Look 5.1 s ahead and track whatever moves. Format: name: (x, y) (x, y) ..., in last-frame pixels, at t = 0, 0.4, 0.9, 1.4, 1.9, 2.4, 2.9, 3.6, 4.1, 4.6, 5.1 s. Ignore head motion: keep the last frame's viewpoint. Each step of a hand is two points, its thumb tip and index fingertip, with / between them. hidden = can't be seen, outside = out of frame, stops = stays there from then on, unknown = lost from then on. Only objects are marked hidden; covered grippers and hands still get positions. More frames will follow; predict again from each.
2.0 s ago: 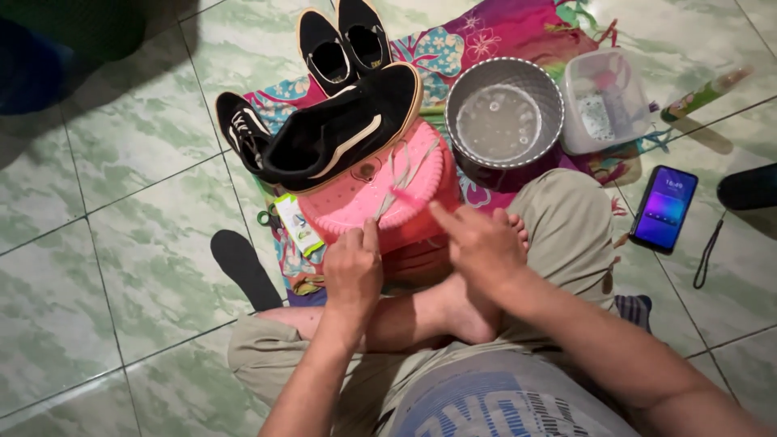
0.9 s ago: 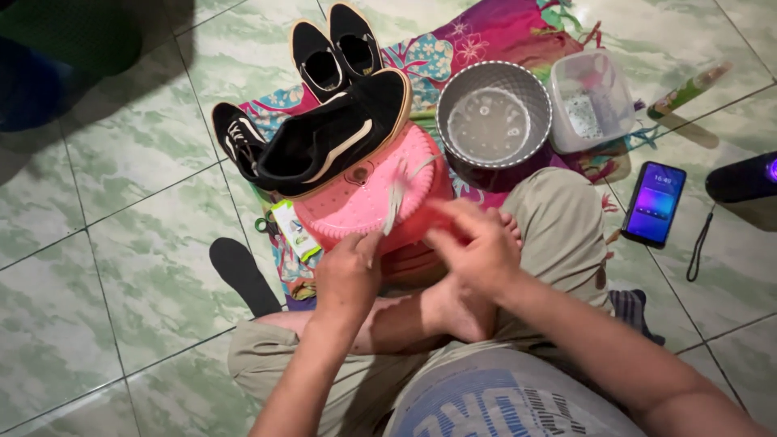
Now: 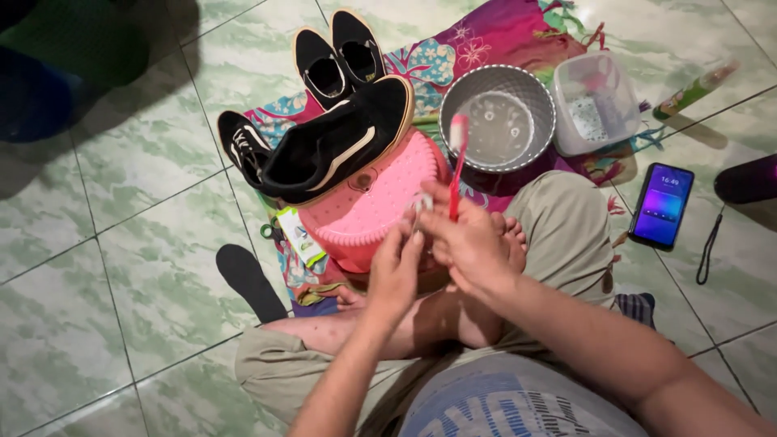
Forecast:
pink toothbrush: (456, 172) (454, 184) (444, 168) (425, 190) (425, 193) (414, 211) (413, 215) (400, 232) (424, 200) (490, 148) (516, 143)
white shoelace: (420, 209) (401, 202) (388, 198) (400, 195) (396, 198) (397, 195) (398, 189) (399, 196) (399, 198) (396, 199) (392, 202)
left hand: (419, 235)/(422, 236) (376, 228)/(376, 242) (371, 231)/(377, 244) (369, 247)/(372, 247) (370, 250)/(372, 250) (370, 242)/(372, 255) (373, 233)/(372, 251) (375, 239)/(372, 255) (375, 238)/(373, 256) (372, 240)/(371, 255) (369, 236)/(367, 246)
right hand: (421, 214)/(423, 184) (441, 210)/(446, 178) (467, 183)/(446, 167) (457, 217)/(429, 192) (461, 220)/(435, 193) (451, 232)/(421, 208) (455, 225)/(427, 212) (444, 242)/(411, 223) (459, 216)/(434, 201) (500, 177)/(492, 160) (529, 154)/(527, 140)

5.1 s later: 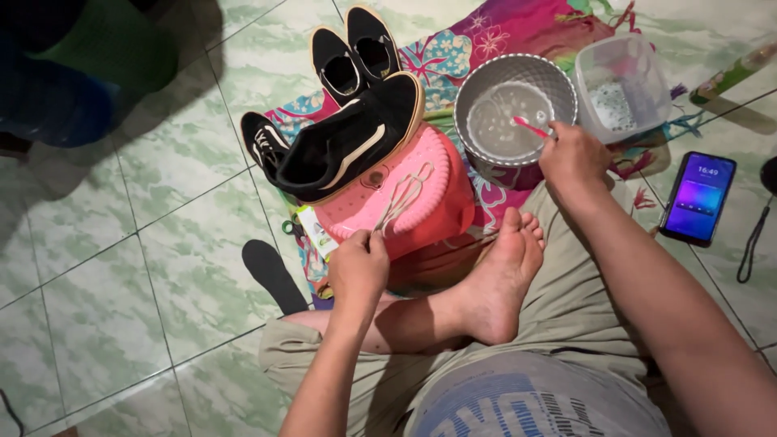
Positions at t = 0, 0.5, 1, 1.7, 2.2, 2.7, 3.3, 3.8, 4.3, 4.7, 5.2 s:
pink toothbrush: (538, 131) (531, 141) (529, 140) (527, 136) (526, 145) (531, 140) (406, 226) (440, 173) (472, 152) (422, 198) (404, 231)
white shoelace: (402, 198) (403, 192) (407, 199) (426, 194) (423, 204) (419, 128) (404, 184) (400, 199) (405, 195) stops
left hand: (379, 234)/(379, 243) (376, 223)/(380, 221) (395, 201)/(388, 205) (388, 222)/(385, 210) (397, 217)/(387, 224) (404, 160)/(399, 170) (385, 228)/(390, 237) (385, 231)/(391, 238) stops
right hand: (552, 142)/(550, 127) (543, 155)/(544, 141) (542, 155)/(538, 150) (544, 150)/(542, 149) (551, 176)/(538, 162) (546, 172)/(547, 158) (454, 243)/(421, 221) (477, 201)/(446, 181) (494, 171)/(481, 153) (464, 217)/(431, 199) (447, 244)/(415, 223)

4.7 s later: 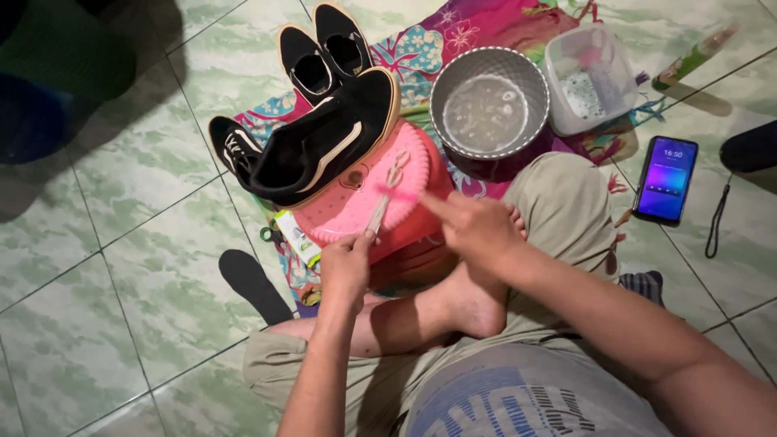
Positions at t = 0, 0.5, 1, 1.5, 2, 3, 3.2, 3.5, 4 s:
pink toothbrush: (408, 195) (392, 230) (401, 224) (458, 147) (447, 177) (455, 205) (456, 207) (468, 206) (439, 129)
white shoelace: (386, 194) (388, 189) (372, 209) (391, 196) (403, 208) (423, 234) (430, 234) (438, 237) (411, 188)
left hand: (370, 236)/(376, 245) (367, 233)/(376, 244) (368, 232)/(375, 243) (371, 236)/(376, 245) (390, 248)/(388, 252) (437, 260)/(433, 253) (450, 270)/(443, 267) (448, 273)/(444, 289) (387, 214)/(395, 226)
right hand: (451, 212)/(417, 196) (436, 240)/(402, 220) (441, 235)/(406, 217) (481, 182)/(466, 166) (451, 208)/(448, 181) (428, 247)/(424, 222) (433, 248)/(430, 223) (440, 252)/(440, 213) (428, 174)/(444, 130)

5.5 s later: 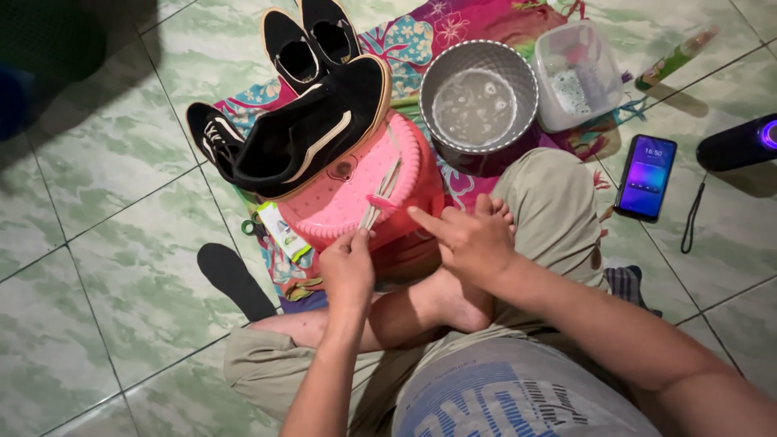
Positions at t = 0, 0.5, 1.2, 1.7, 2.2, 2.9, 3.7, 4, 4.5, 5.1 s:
pink toothbrush: (398, 208) (433, 159) (392, 213) (391, 215) (401, 209) (413, 162) (416, 167) (412, 181) (430, 153) (419, 179)
left hand: (365, 235)/(371, 235) (360, 243)/(367, 244) (352, 234)/(363, 237) (356, 225)/(365, 228) (340, 223)/(352, 229) (354, 221)/(369, 233) (352, 235)/(363, 243) (343, 249)/(355, 258) (340, 255)/(351, 265) (339, 245)/(351, 255)
right hand: (445, 223)/(408, 201) (462, 188)/(431, 165) (435, 236)/(395, 206) (438, 235)/(398, 213) (449, 225)/(407, 203) (452, 192)/(418, 168) (444, 190)/(426, 172) (443, 199)/(427, 183) (469, 182)/(433, 161) (464, 195)/(431, 176)

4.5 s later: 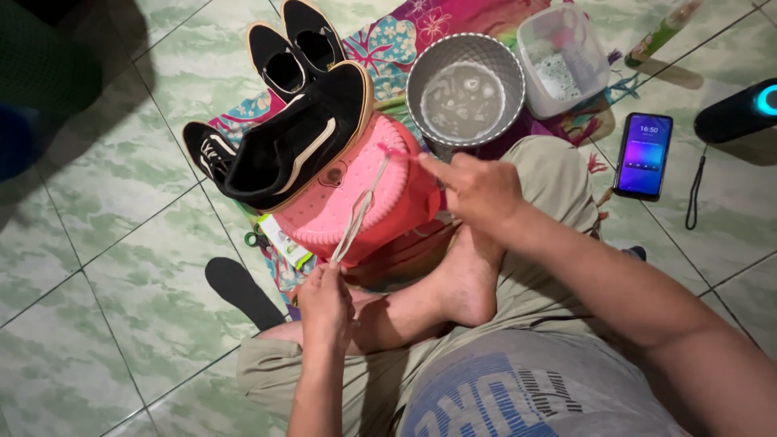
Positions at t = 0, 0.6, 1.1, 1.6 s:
pink toothbrush: (410, 158) (402, 184) (410, 189) (397, 202)
white shoelace: (361, 212) (358, 213) (371, 198) (376, 187)
left hand: (330, 264)/(342, 273) (328, 255)/(341, 264) (345, 226)/(356, 230) (355, 220)/(364, 222)
right hand: (452, 183)/(414, 165) (448, 196)/(413, 180) (446, 212)/(410, 188) (435, 218)/(402, 201)

